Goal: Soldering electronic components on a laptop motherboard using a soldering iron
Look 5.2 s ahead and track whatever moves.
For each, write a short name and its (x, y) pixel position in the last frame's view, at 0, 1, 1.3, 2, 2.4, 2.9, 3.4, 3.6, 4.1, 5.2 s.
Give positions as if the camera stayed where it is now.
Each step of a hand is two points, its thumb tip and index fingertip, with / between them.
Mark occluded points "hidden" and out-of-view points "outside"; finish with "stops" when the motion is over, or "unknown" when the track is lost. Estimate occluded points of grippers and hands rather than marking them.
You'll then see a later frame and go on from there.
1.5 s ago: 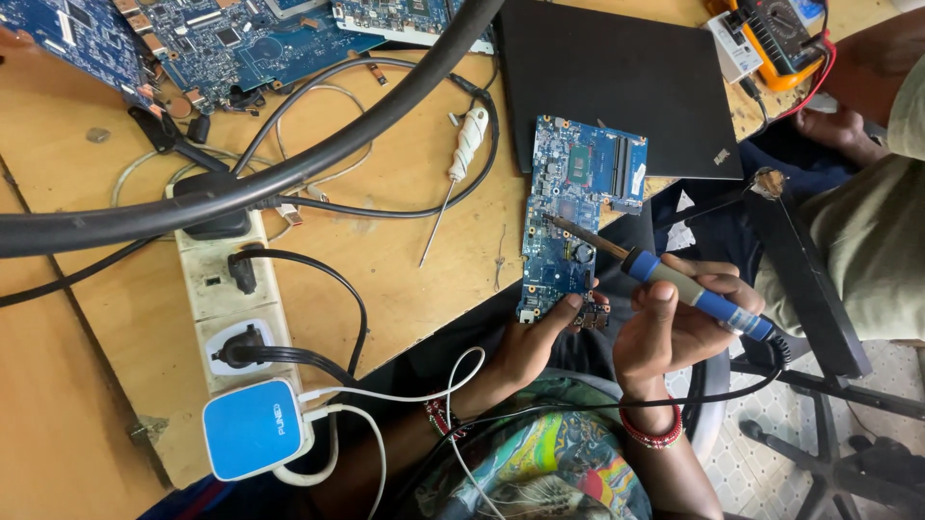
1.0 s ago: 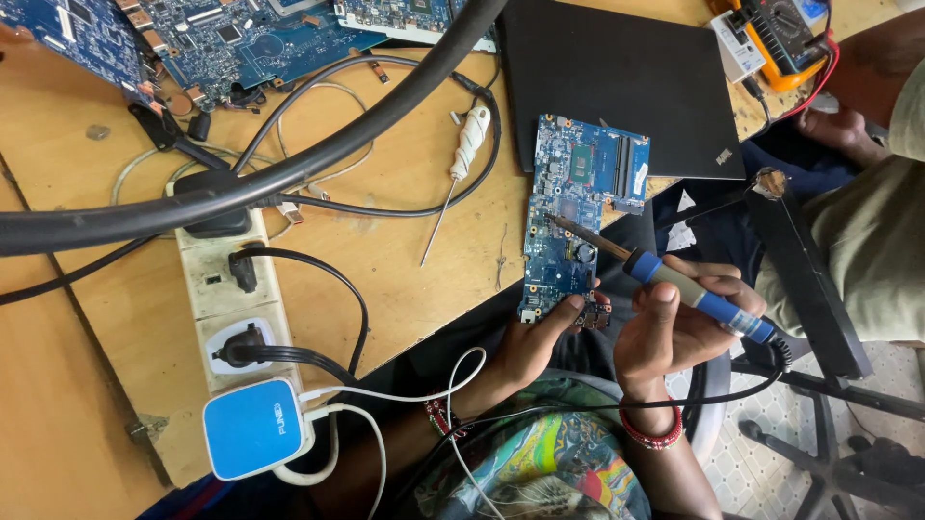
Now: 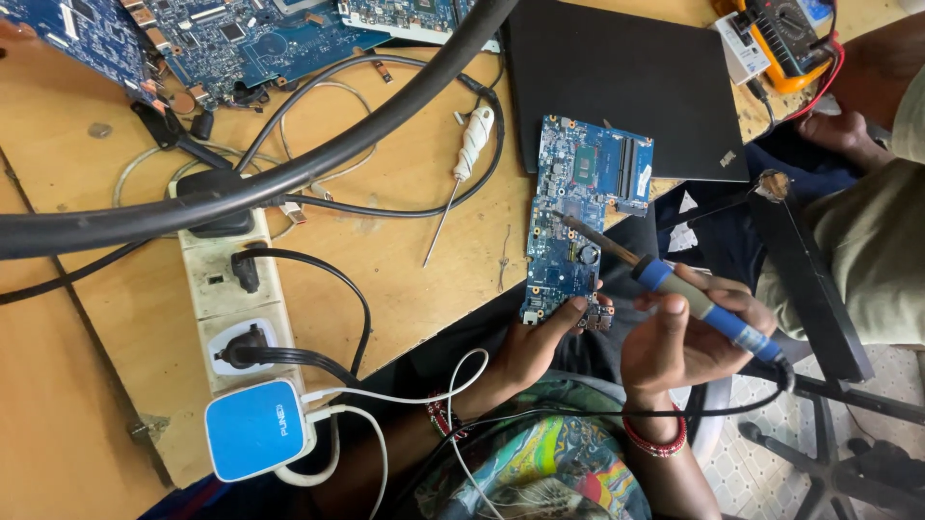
blue and grey soldering iron: (668, 283) (666, 279) (668, 278) (669, 275) (668, 274) (668, 272) (667, 272) (666, 274) (665, 274) (648, 287)
left hand: (580, 298)/(597, 288) (579, 298)/(597, 287) (580, 300)/(597, 289) (580, 301)/(598, 286) (580, 300)/(596, 287) (580, 300)/(597, 286) (580, 300)/(597, 286) (588, 304)/(598, 286) (592, 301)/(609, 284) (598, 302)/(600, 292)
right hand: (681, 302)/(722, 303) (682, 303)/(727, 298) (685, 303)/(725, 295) (689, 305)/(725, 295) (691, 305)/(724, 294) (707, 312)/(723, 295) (712, 314)/(722, 293) (719, 310)/(721, 292) (716, 304)/(717, 285) (683, 320)/(692, 307)

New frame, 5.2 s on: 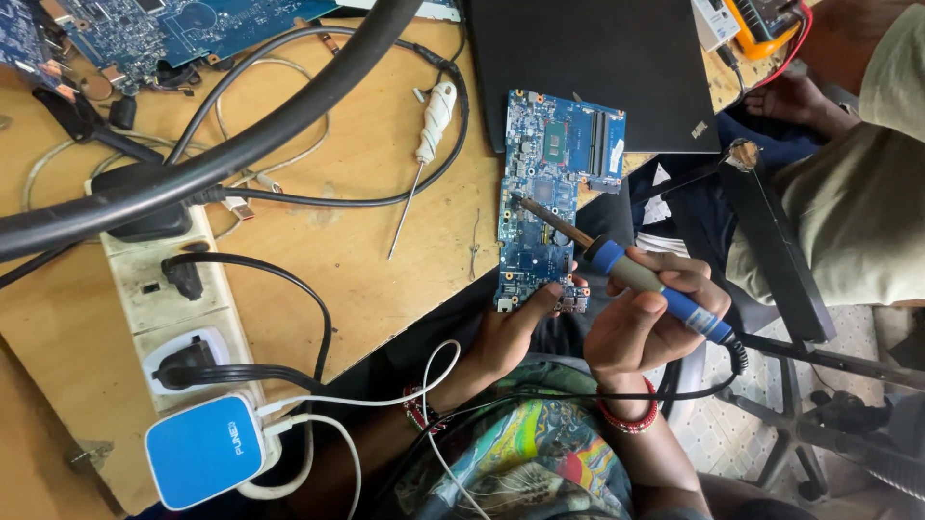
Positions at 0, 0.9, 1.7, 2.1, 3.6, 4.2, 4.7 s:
blue and grey soldering iron: (623, 267) (613, 271) (602, 278) stops
right hand: (660, 301)/(668, 285) (643, 311)/(661, 298) (622, 323)/(642, 305) (622, 321)/(644, 304) (631, 319)/(651, 302) (635, 317)/(652, 298) (623, 322)/(643, 305)

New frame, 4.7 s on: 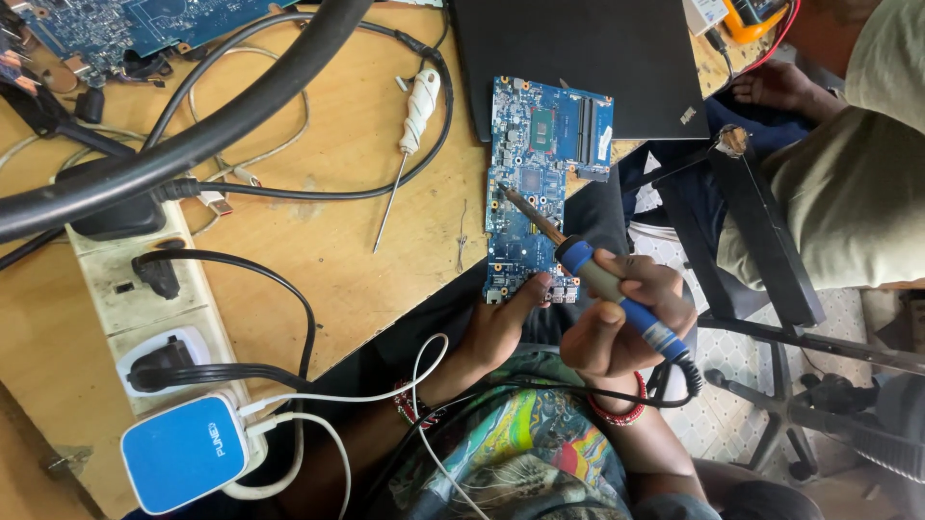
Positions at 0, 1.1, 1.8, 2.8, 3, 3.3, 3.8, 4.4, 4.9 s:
blue and grey soldering iron: (593, 270) (623, 256) (615, 252) (587, 276) (572, 282) (591, 272) stops
right hand: (614, 315)/(635, 296) (668, 284)/(673, 268) (654, 283)/(662, 267) (601, 321)/(628, 307) (581, 329)/(614, 311) (610, 318)/(638, 301) (619, 314)/(639, 292) stops

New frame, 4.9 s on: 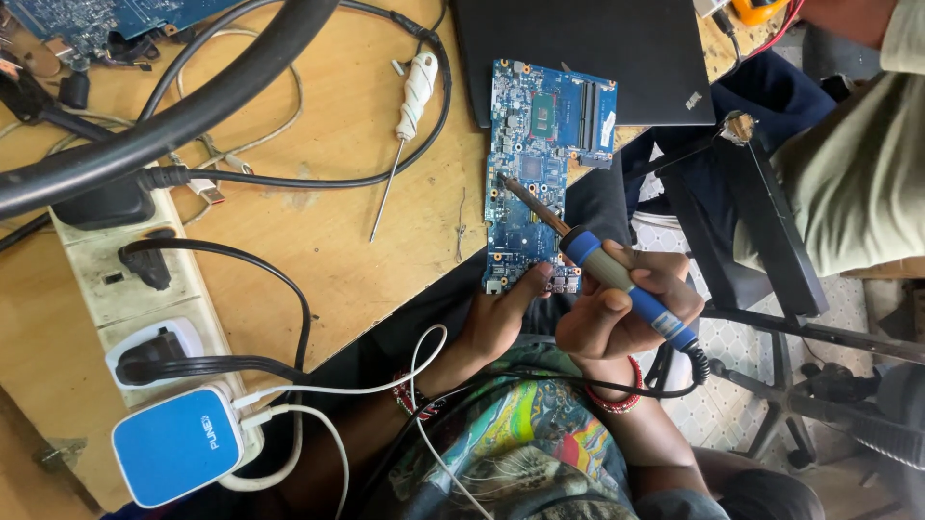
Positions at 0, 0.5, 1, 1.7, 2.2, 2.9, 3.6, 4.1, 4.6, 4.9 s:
blue and grey soldering iron: (597, 260) (597, 259) (594, 264) (608, 254) (607, 254) (601, 253) (603, 255) (625, 242) (623, 227) (607, 221)
left hand: (553, 267)/(560, 262) (553, 267)/(561, 262) (554, 267)/(558, 269) (563, 265)/(568, 260) (570, 253)/(572, 261) (569, 261)/(571, 269) (569, 257)/(568, 263) (559, 268)/(573, 259) (555, 269)/(568, 248) (571, 263)/(572, 243)
right hand: (622, 304)/(641, 283) (622, 304)/(642, 285) (619, 308)/(640, 291) (641, 294)/(652, 277) (640, 292)/(650, 274) (641, 292)/(650, 273) (644, 293)/(652, 274) (657, 290)/(668, 271) (616, 255)/(646, 261) (617, 248)/(643, 242)

